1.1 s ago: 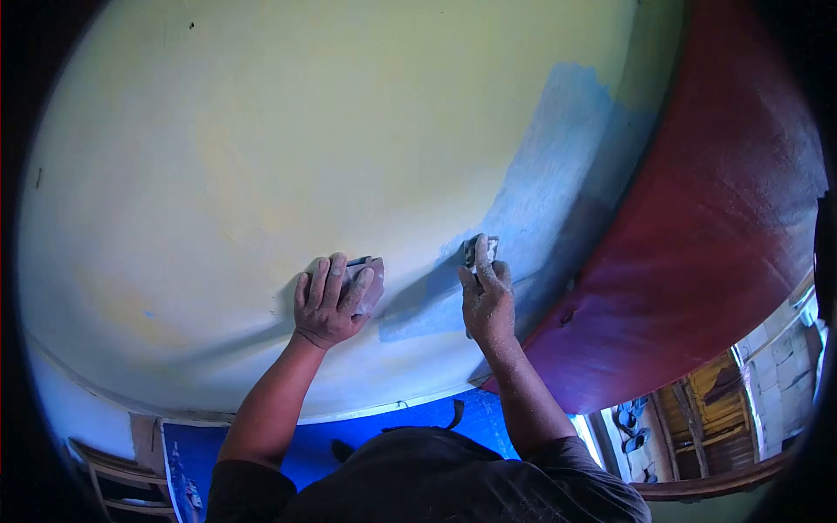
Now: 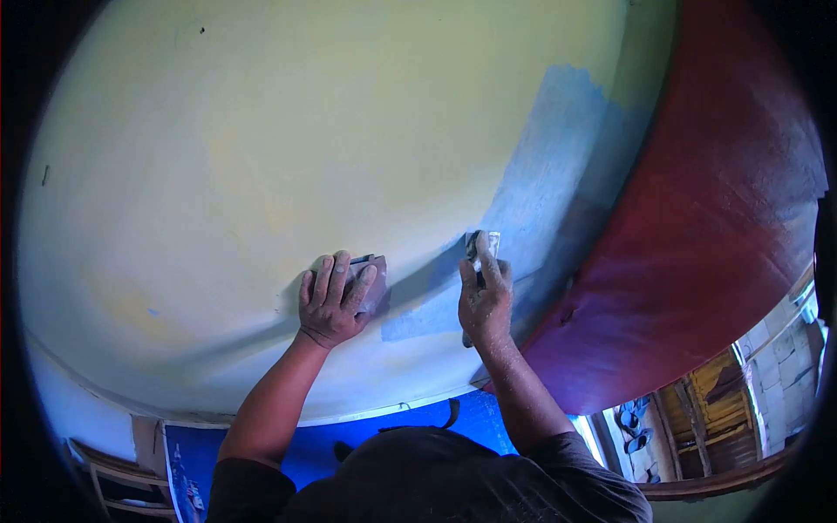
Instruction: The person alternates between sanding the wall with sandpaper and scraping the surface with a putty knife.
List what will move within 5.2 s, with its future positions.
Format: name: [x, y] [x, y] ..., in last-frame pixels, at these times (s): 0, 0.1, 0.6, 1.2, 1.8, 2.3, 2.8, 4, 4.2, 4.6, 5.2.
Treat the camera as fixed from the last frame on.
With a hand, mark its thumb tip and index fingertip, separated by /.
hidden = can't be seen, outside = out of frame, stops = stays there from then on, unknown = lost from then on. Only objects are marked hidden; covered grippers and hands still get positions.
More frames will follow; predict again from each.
brown sandpaper sheet: [368, 280] [368, 281] [415, 249] [420, 269] [488, 186] [483, 181] [479, 207] [407, 239] stops
metal putty knife: [480, 256] [486, 247] [484, 250] [497, 263] [512, 267] [519, 273] [520, 274] [488, 245] [494, 233] [497, 229] [496, 227]
left hand: [368, 298]/[369, 268] [368, 299]/[369, 268] [412, 263]/[431, 236] [424, 278]/[447, 253] [494, 219]/[519, 190] [483, 214]/[514, 187] [482, 234]/[510, 207] [399, 251]/[407, 216] stops
right hand: [469, 262]/[484, 230] [470, 258]/[486, 225] [470, 258]/[486, 227] [481, 271]/[500, 242] [497, 276]/[517, 249] [501, 280]/[523, 253] [502, 280]/[523, 256] [476, 251]/[491, 223] [479, 243]/[496, 214] stops

